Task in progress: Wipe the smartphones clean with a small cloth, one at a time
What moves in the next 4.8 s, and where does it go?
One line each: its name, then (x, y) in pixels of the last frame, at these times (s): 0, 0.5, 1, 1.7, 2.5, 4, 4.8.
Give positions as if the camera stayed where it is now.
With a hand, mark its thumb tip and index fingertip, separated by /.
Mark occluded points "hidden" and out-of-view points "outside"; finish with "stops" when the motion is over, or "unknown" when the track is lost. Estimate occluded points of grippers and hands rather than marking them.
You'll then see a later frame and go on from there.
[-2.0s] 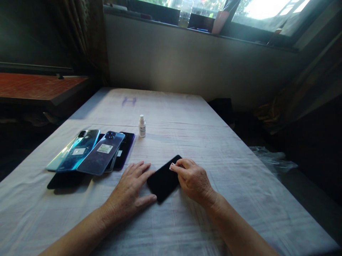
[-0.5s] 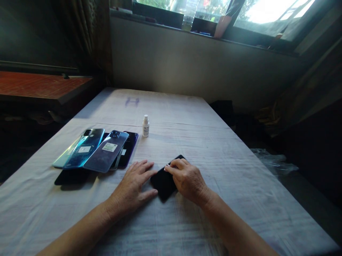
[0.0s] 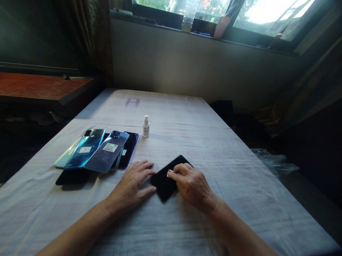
black smartphone: (169, 178) (169, 178) (170, 179) (174, 178) (175, 177) (174, 178) (175, 173)
small white cloth: (169, 173) (167, 169) (181, 156) (193, 163) (186, 173) (200, 162) (197, 166)
left hand: (152, 187)/(157, 175) (152, 185)/(157, 175) (151, 185)/(157, 177) (155, 187)/(162, 179) (154, 190)/(162, 187) (182, 167)/(187, 166) (160, 191)/(158, 166)
right hand: (176, 174)/(167, 173) (173, 172)/(164, 170) (187, 160)/(178, 156) (203, 166)/(191, 163) (192, 175)/(182, 174) (203, 164)/(198, 162) (202, 168)/(195, 165)

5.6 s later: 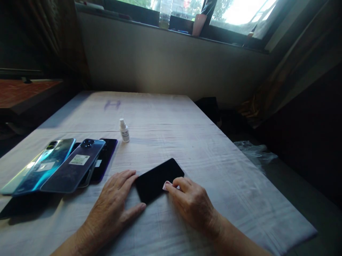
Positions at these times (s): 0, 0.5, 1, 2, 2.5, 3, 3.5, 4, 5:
small white cloth: (166, 186) (177, 177) (168, 186) (177, 174) (161, 188) (173, 174) (168, 176) (167, 176) (167, 168)
left hand: (141, 202)/(138, 176) (141, 203)/(137, 179) (141, 203)/(138, 179) (141, 203)/(139, 179) (141, 204)/(139, 180) (124, 191)/(127, 176) (127, 206)/(138, 192) (142, 240)/(152, 228) outside/(182, 227)
right hand: (172, 188)/(165, 186) (182, 178)/(176, 177) (173, 188)/(166, 185) (184, 177)/(176, 174) (165, 189)/(160, 188) (180, 179)/(170, 175) (176, 181)/(165, 178) (176, 180)/(165, 176) (174, 172)/(164, 170)

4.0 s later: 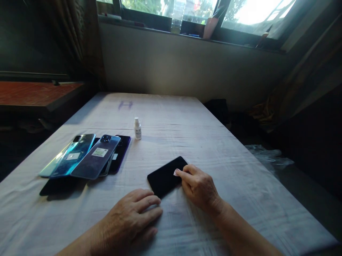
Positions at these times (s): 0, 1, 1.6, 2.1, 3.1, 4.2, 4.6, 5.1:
black smartphone: (168, 177) (166, 170) stops
small white cloth: (176, 172) (176, 165) (177, 166) (175, 165) (175, 163) (171, 161) (171, 159) (168, 159)
left hand: (154, 226)/(163, 216) (184, 248)/(191, 218) (176, 244)/(185, 209) (176, 242)/(185, 208) (176, 237)/(184, 207) (174, 234)/(184, 207) (176, 239)/(185, 207) (171, 221)/(184, 208)
right hand: (185, 176)/(174, 172) (184, 169)/(173, 167) (184, 169)/(175, 166) (183, 169)/(173, 166) (182, 169)/(172, 165) (177, 165)/(168, 163) stops

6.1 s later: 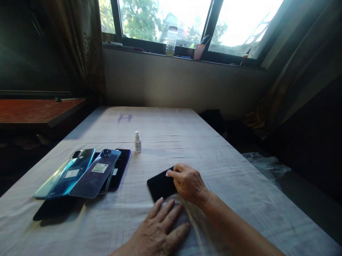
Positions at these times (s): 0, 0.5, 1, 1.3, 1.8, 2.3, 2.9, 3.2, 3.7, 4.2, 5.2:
small white cloth: (168, 173) (168, 174) (166, 173) (169, 171) (167, 173) (170, 175) (176, 188) (172, 178) (177, 185) (171, 173) (185, 173)
left hand: (175, 241)/(189, 224) outside/(190, 225) outside/(191, 224) outside/(190, 225) outside/(190, 225) outside/(190, 225) outside/(188, 223) outside/(189, 223) outside/(188, 223) outside/(189, 223) (158, 201)/(149, 210)
right hand: (177, 176)/(166, 175) (176, 177)/(167, 176) (175, 176)/(165, 175) (175, 174)/(166, 173) (175, 175)/(166, 174) (177, 176)/(168, 175) (186, 187)/(173, 189) (181, 181)/(170, 181) (187, 184)/(175, 187) (179, 175)/(169, 175) (192, 174)/(183, 175)

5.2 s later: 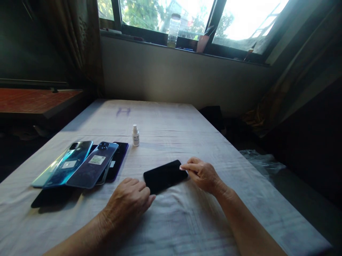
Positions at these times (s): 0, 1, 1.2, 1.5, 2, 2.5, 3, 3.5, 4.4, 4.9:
small white cloth: (182, 167) (175, 179) (175, 180) (175, 178) (183, 168) (178, 168) stops
small white spray bottle: (136, 137) (136, 137) (136, 137) (136, 137) (136, 137) (136, 137) (136, 137) (146, 126) (164, 124) (164, 124)
left hand: (153, 192)/(144, 201) (138, 211)/(148, 187) (139, 214)/(149, 187) (139, 213)/(149, 187) (140, 214)/(152, 190) (141, 214)/(154, 191) (130, 149)/(126, 138) (148, 133)/(146, 129) (143, 161)/(145, 157) (139, 206)/(151, 188)
right hand: (189, 168)/(179, 168) (184, 182)/(173, 181) (184, 182)/(173, 182) (185, 181)/(174, 179) (191, 172)/(181, 169) (186, 171)/(176, 169) stops

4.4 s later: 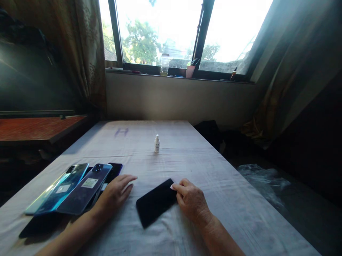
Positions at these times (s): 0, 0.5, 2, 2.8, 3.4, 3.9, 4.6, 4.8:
black smartphone: (157, 202) (157, 202) (152, 207) stops
small white cloth: (173, 186) (172, 187) (181, 194) (170, 207) (169, 205) (166, 190) (165, 193) (167, 204)
left hand: (134, 183)/(138, 178) (127, 235)/(140, 213) (127, 238)/(133, 203) (126, 240)/(133, 207) (127, 240)/(133, 207) (126, 245)/(133, 207) outside/(131, 210) outside/(131, 210)
right hand: (180, 192)/(170, 187) (179, 193)/(170, 190) (188, 200)/(176, 197) (180, 206)/(167, 208) (178, 205)/(166, 207) (174, 193)/(164, 191) (173, 194)/(163, 195) (174, 203)/(164, 205)

